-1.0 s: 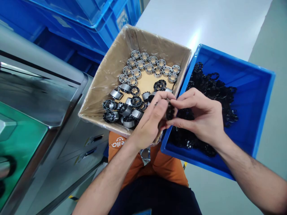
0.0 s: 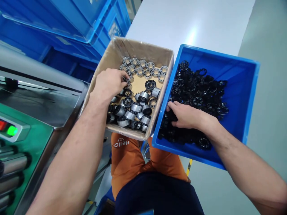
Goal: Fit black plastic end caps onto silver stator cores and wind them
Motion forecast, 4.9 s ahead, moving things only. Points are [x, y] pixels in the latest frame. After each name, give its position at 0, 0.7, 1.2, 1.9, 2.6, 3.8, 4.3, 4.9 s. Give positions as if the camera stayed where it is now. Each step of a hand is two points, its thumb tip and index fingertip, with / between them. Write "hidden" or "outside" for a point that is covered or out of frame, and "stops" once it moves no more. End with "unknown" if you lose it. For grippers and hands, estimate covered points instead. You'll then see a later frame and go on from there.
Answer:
silver stator core: [125, 81] [143, 105] [140, 105] [142, 108] [138, 109] [135, 107] [140, 104] [138, 103]
black plastic end cap: hidden [179, 89] [155, 108] [149, 109] [144, 108] [134, 113] hidden hidden
black plastic end cap: hidden hidden hidden hidden [156, 103] [151, 105] [148, 104] [149, 102]
left hand: [130, 82]/[128, 80] [152, 97]/[148, 96] [160, 105]/[152, 105] [133, 92]/[160, 97] [136, 96]/[152, 102] [155, 105]/[148, 98] [137, 95]/[155, 96] [149, 103]/[153, 91]
right hand: [173, 121]/[167, 112] [158, 96]/[173, 93] [149, 122]/[150, 105] [145, 122]/[149, 106] [149, 119]/[153, 97] [149, 119]/[155, 112] [148, 122]/[146, 98] [145, 116]/[149, 100]

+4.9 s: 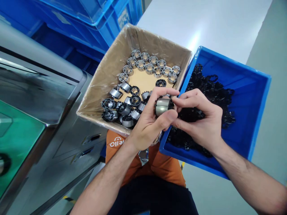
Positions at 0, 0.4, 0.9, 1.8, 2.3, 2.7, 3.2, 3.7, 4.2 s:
silver stator core: [163, 107] [143, 86] stops
silver stator core: hidden hidden [157, 110] [163, 109] [163, 110] [163, 106] [167, 107] [166, 109] [167, 110]
black plastic end cap: hidden [195, 95] [189, 106] [173, 108] [172, 110] [170, 105] hidden hidden hidden
black plastic end cap: hidden hidden hidden hidden hidden hidden [183, 111] [175, 110] [175, 111]
left hand: [175, 108]/[176, 94] [155, 83]/[147, 71] [173, 89]/[164, 94] [167, 103]/[175, 95] [167, 105]/[176, 98] [166, 99]/[173, 102] [175, 99]/[177, 102] [167, 97]/[176, 103] [170, 98]/[178, 98]
right hand: [164, 120]/[172, 104] [182, 94]/[187, 88] [172, 118]/[188, 96] [169, 120]/[174, 103] [171, 121]/[172, 106] [173, 116]/[175, 98] [173, 124]/[187, 108] [166, 123]/[173, 104] [165, 124]/[172, 105]

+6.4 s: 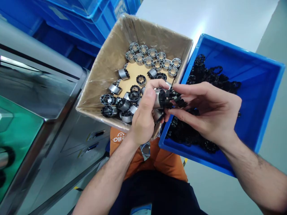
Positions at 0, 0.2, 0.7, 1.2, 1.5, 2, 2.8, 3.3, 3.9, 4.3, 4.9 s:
silver stator core: [158, 99] [161, 100] [160, 102] [148, 98] [160, 97] [162, 100] [140, 87] [129, 80] stops
silver stator core: hidden hidden hidden hidden hidden hidden hidden [151, 107] [155, 102] [162, 106] [157, 106]
black plastic end cap: [166, 99] [168, 101] [168, 102] [149, 106] hidden hidden hidden hidden hidden hidden hidden
black plastic end cap: hidden hidden hidden [183, 94] [175, 96] [168, 101] hidden hidden hidden hidden hidden
black plastic end cap: hidden hidden hidden hidden hidden hidden hidden hidden [191, 100] [194, 86] [179, 103]
left hand: [153, 85]/[169, 92] [160, 91]/[173, 86] [161, 94]/[175, 90] [137, 72]/[152, 92] [162, 80]/[167, 87] [159, 87]/[172, 95] unknown
right hand: [169, 112]/[173, 89] [168, 113]/[171, 92] [168, 116]/[167, 97] [176, 110]/[179, 73] [171, 114]/[173, 84] [168, 115]/[167, 93] [187, 122]/[183, 105] [168, 128]/[175, 112] [183, 106]/[178, 103] [198, 87]/[190, 76] [185, 105]/[182, 96]

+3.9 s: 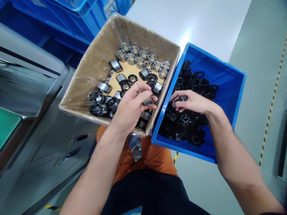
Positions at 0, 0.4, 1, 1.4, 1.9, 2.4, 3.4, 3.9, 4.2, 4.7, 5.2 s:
silver stator core: [148, 100] [154, 103] [150, 103] [148, 102] [145, 100] [150, 102] [156, 104] [147, 94] [149, 95] [155, 96] [155, 99]
black plastic end cap: [179, 100] [182, 86] [169, 101] [164, 101] [162, 101] [165, 104] [161, 105] hidden hidden hidden hidden
black plastic end cap: hidden hidden hidden hidden hidden hidden hidden hidden [167, 95] [160, 97] [160, 100]
left hand: [158, 93]/[150, 91] [175, 103]/[166, 89] [170, 101]/[163, 96] [168, 100]/[158, 98] [169, 94]/[155, 98] [161, 89]/[158, 96] [157, 98]/[171, 83] [151, 75]/[153, 88] [155, 80]/[157, 92] [155, 84]/[162, 90] [156, 88]/[165, 92]
right hand: [172, 106]/[168, 103] [185, 88]/[178, 78] [175, 102]/[172, 94] [165, 107]/[166, 95] [166, 104]/[175, 99] [166, 100]/[164, 100] [161, 103]/[158, 101] [156, 111]/[167, 99] [159, 103]/[160, 87] [156, 108]/[158, 90] [153, 113]/[156, 97]

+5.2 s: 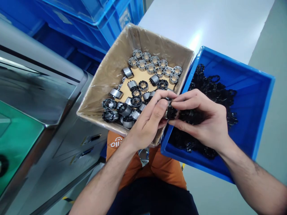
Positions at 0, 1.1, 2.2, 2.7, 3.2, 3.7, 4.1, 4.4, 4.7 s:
silver stator core: [167, 110] hidden [123, 80] stops
silver stator core: hidden [138, 56] [165, 108] [167, 111] [169, 111] [153, 105] [158, 103] [166, 108] [167, 109]
black plastic end cap: hidden [204, 85] [174, 107] [174, 111] [175, 112] hidden hidden hidden hidden
black plastic end cap: hidden hidden hidden hidden hidden [192, 110] [182, 109] [176, 109] [178, 110]
left hand: [169, 99]/[177, 100] [140, 62]/[139, 60] [168, 96]/[175, 96] [165, 104]/[181, 94] [169, 111]/[181, 89] [146, 87]/[157, 99] [160, 90]/[167, 92] [164, 100]/[175, 95] [167, 103]/[177, 97]
right hand: [164, 124]/[169, 108] [209, 82]/[201, 75] [166, 120]/[176, 101] [165, 126]/[175, 106] [168, 127]/[174, 109] [178, 126]/[185, 96] [173, 122]/[179, 97] [171, 122]/[176, 102] [171, 122]/[177, 104]

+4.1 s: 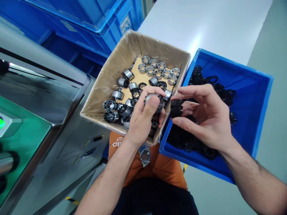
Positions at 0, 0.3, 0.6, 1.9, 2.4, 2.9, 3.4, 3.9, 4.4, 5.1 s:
silver stator core: [154, 103] [162, 108] [163, 109] [123, 89] [149, 100] [159, 112] [159, 110] [153, 109] [154, 107] [155, 107]
black plastic end cap: hidden hidden hidden [193, 89] [172, 110] [165, 113] [165, 110] hidden hidden hidden
left hand: [155, 91]/[163, 93] [160, 100]/[171, 96] [162, 103]/[173, 97] [140, 89]/[134, 86] [151, 84]/[157, 91] [152, 93]/[170, 104] [153, 97]/[172, 93] [156, 82]/[159, 104] [164, 86]/[161, 103] [160, 90]/[163, 104]
right hand: [168, 121]/[173, 97] [168, 121]/[171, 102] [167, 121]/[172, 104] [184, 103]/[192, 82] [164, 131]/[172, 99] [160, 128]/[164, 107] [160, 123]/[162, 107] [181, 106]/[185, 89] [181, 105]/[181, 96] [184, 94]/[190, 86]

